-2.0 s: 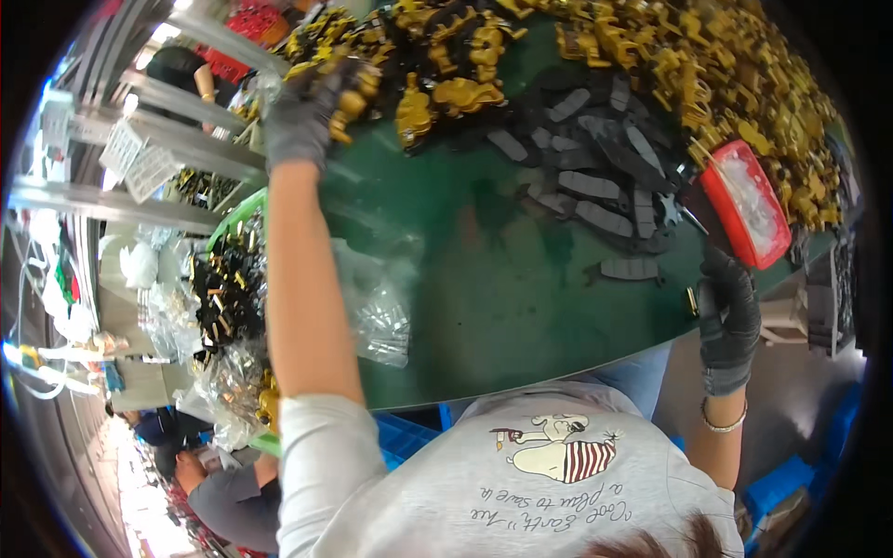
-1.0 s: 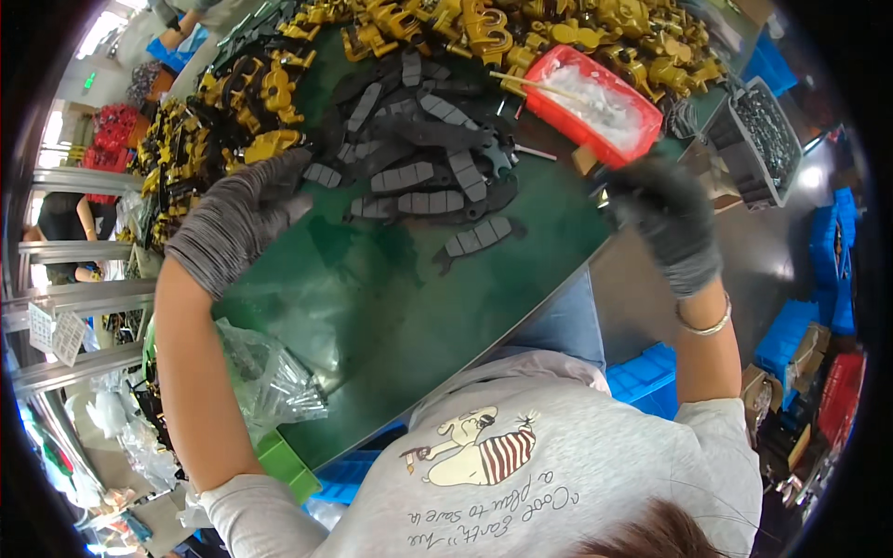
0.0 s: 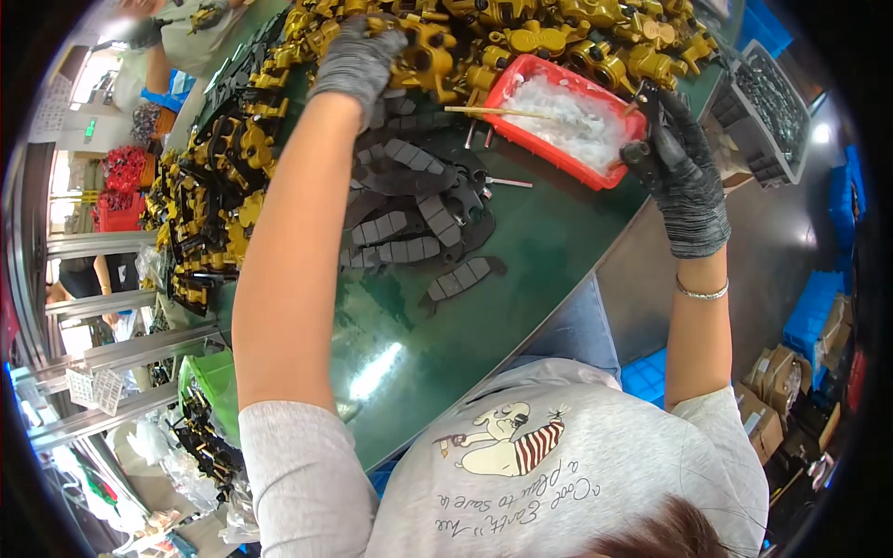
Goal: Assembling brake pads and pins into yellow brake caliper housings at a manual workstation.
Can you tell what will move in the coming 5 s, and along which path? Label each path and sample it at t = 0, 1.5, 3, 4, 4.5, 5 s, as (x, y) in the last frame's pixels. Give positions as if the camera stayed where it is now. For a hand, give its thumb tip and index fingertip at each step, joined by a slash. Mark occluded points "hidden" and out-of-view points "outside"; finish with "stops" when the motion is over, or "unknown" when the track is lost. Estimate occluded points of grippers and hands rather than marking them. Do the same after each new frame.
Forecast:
yellow twin-piston caliper housing: (421, 56) (390, 350) (386, 353) (367, 354) (367, 354) (369, 364)
black caliper mounting bracket: (639, 137) (399, 312) (385, 317) (383, 348) (390, 385) (391, 394)
left hand: (401, 37)/(378, 15) (348, 350)/(355, 329) (356, 352)/(361, 339) (329, 353)/(334, 330) (338, 386)/(345, 340) (337, 398)/(347, 354)
right hand: (658, 134)/(653, 99) (423, 335)/(394, 288) (410, 339)/(389, 298) (379, 369)/(369, 316) (398, 370)/(378, 310) (386, 376)/(389, 313)

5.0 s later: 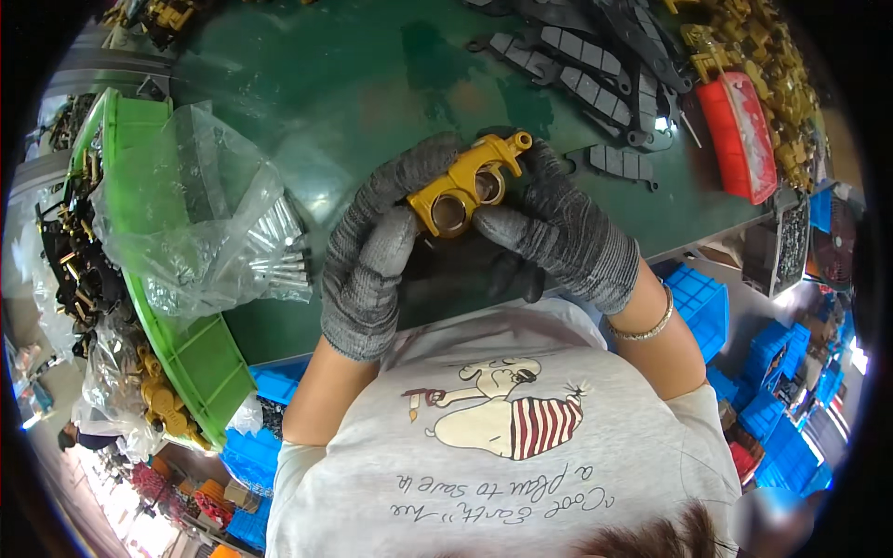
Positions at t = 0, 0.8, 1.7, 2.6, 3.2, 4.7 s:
black caliper mounting bracket: (477, 248) hidden (438, 245) stops
bunch of black brackets with brass pins: hidden hidden hidden (73, 208) (32, 270) (81, 252)
left hand: (411, 216)/(435, 155) (425, 217)/(416, 188) (88, 209)/(45, 191) (86, 225)/(65, 203) unknown
right hand: (477, 219)/(485, 143) (428, 259)/(398, 217) (644, 192)/(635, 127) (619, 135)/(595, 109) (651, 188)/(630, 165) (627, 151)/(618, 133)

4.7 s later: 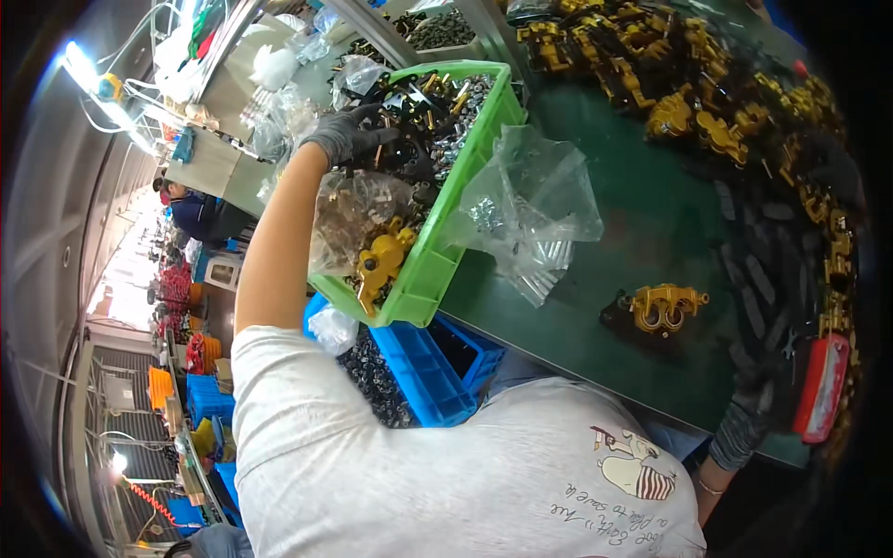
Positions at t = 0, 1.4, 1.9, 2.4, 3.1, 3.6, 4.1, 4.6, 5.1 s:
bunch of black brackets with brass pins: (380, 123) (410, 92) (411, 91) (328, 69) (831, 170) hidden hidden hidden hidden
bunch of black brackets with brass pins: hidden hidden hidden hidden hidden hidden (388, 149) (377, 148) (375, 135)
left hand: (395, 135)/(373, 109) (400, 141)/(401, 85) (398, 135)/(404, 90) (345, 78)/(335, 54) (808, 154)/(831, 147) (519, 52)/(531, 21) (386, 163)/(383, 131) (381, 168)/(379, 132) (366, 161)/(347, 136)
right hand: (748, 374)/(750, 359) (759, 388)/(765, 374) (751, 387)/(762, 379) (762, 391)/(763, 378) (773, 393)/(770, 375) (764, 393)/(768, 373) (782, 390)/(781, 371) (779, 384)/(779, 370) (782, 386)/(782, 363)

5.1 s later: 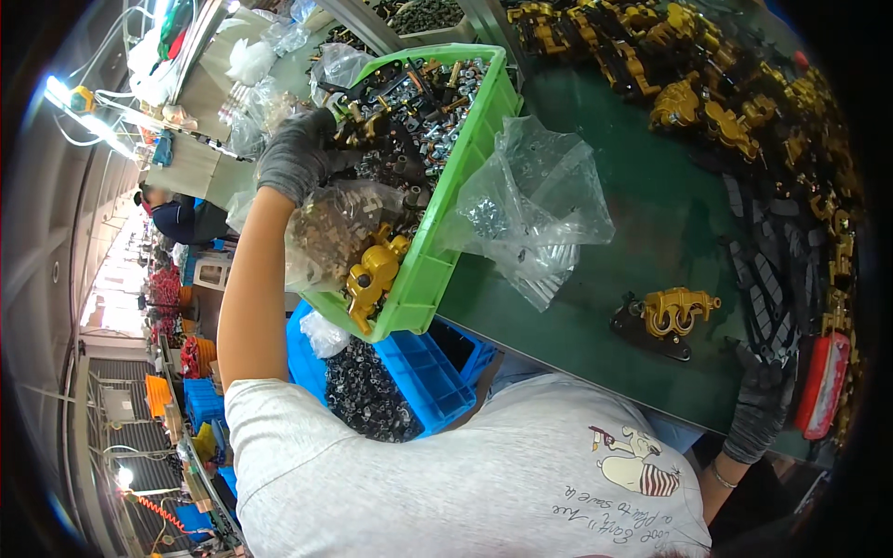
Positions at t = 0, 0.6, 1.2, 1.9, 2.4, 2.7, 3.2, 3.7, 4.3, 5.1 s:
bunch of black brackets with brass pins: (356, 128) (497, 38) (810, 168) hidden hidden hidden hidden hidden hidden hidden
bunch of black brackets with brass pins: hidden hidden hidden (358, 141) (365, 125) (365, 132) (297, 109) (764, 87) hidden hidden
left hand: (348, 158)/(326, 132) (490, 50)/(465, 11) (826, 175)/(812, 127) (352, 155)/(353, 123) (380, 137)/(373, 106) (370, 145)/(368, 115) (314, 106)/(303, 91) (763, 111)/(771, 75) (814, 199)/(820, 155) (641, 349)/(651, 279)
right hand: (784, 381)/(785, 358) (785, 377)/(787, 341) (769, 382)/(765, 362) (783, 386)/(781, 358) (780, 372)/(779, 356) (781, 384)/(781, 364) (772, 377)/(777, 352) (768, 389)/(766, 369) (771, 391)/(762, 368) (755, 226)/(762, 205)

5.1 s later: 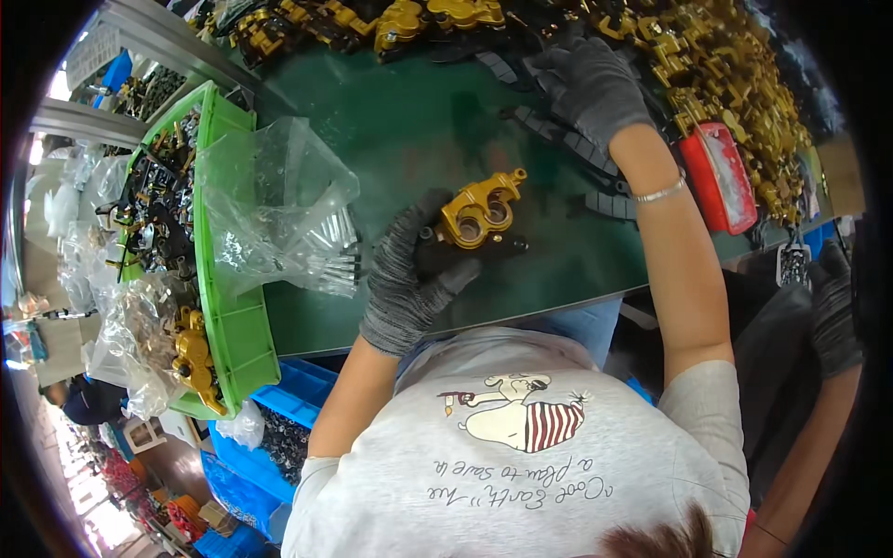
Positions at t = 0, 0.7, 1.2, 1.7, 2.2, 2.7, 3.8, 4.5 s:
black caliper mounting bracket: (472, 250) (477, 257) (450, 262) (453, 258) (487, 265) (494, 261) (457, 260) (491, 265)
grey brake pad: hidden (545, 118) (524, 258) (512, 241) (498, 235) (498, 230) (486, 234) (497, 233)
grey brake pad: hidden hidden hidden hidden hidden (536, 140) (538, 247) (565, 191)
left hand: (475, 270)/(439, 199) (484, 271)/(453, 201) (481, 280)/(454, 202) (490, 258)/(466, 207) (482, 254)/(460, 212) (478, 253)/(457, 208) (489, 280)/(460, 204) (469, 259)/(454, 209)
right hand: (543, 82)/(543, 59) (560, 140)/(545, 113) (550, 264)/(542, 223) (530, 236)/(545, 215) (548, 219)/(555, 191) (527, 128)/(527, 101) (579, 276)/(570, 231) (640, 129)/(655, 104)

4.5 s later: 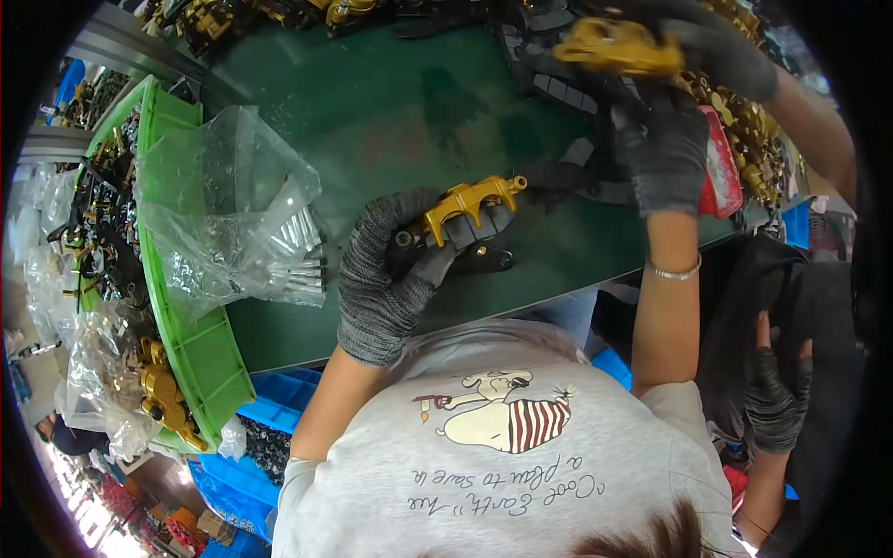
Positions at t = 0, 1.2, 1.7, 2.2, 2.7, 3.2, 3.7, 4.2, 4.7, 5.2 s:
yellow twin-piston caliper housing: (472, 204) (476, 202) (476, 201) (486, 199) (498, 195) (495, 200) (489, 199) (511, 197) (519, 200) (504, 193)
black caliper mounting bracket: (470, 259) (418, 253) (417, 251) hidden hidden hidden (488, 264) hidden hidden hidden
dark brake pad: hidden (504, 239) (489, 235) (490, 230) (494, 223) (493, 230) (490, 225) (506, 221) hidden hidden
silver retaining pin: (660, 159) (660, 159) (660, 159) (660, 159) (660, 159) (660, 159) (650, 159) (556, 215) hidden hidden
left hand: (446, 255)/(427, 200) (472, 281)/(437, 200) (465, 271)/(439, 203) (492, 263)/(465, 173) (496, 248)/(480, 176) (503, 249)/(485, 180) (514, 250)/(484, 179) (506, 249)/(479, 179) (497, 238)/(485, 192) (499, 233)/(482, 190)
right hand: (624, 107)/(641, 81) (529, 250)/(519, 214) (523, 238)/(522, 199) (524, 218)/(523, 185) (514, 222)/(530, 167) (568, 193)/(570, 155) (655, 167)/(661, 137) (556, 225)/(552, 199) (541, 250)/(537, 217) (526, 231)/(517, 195)

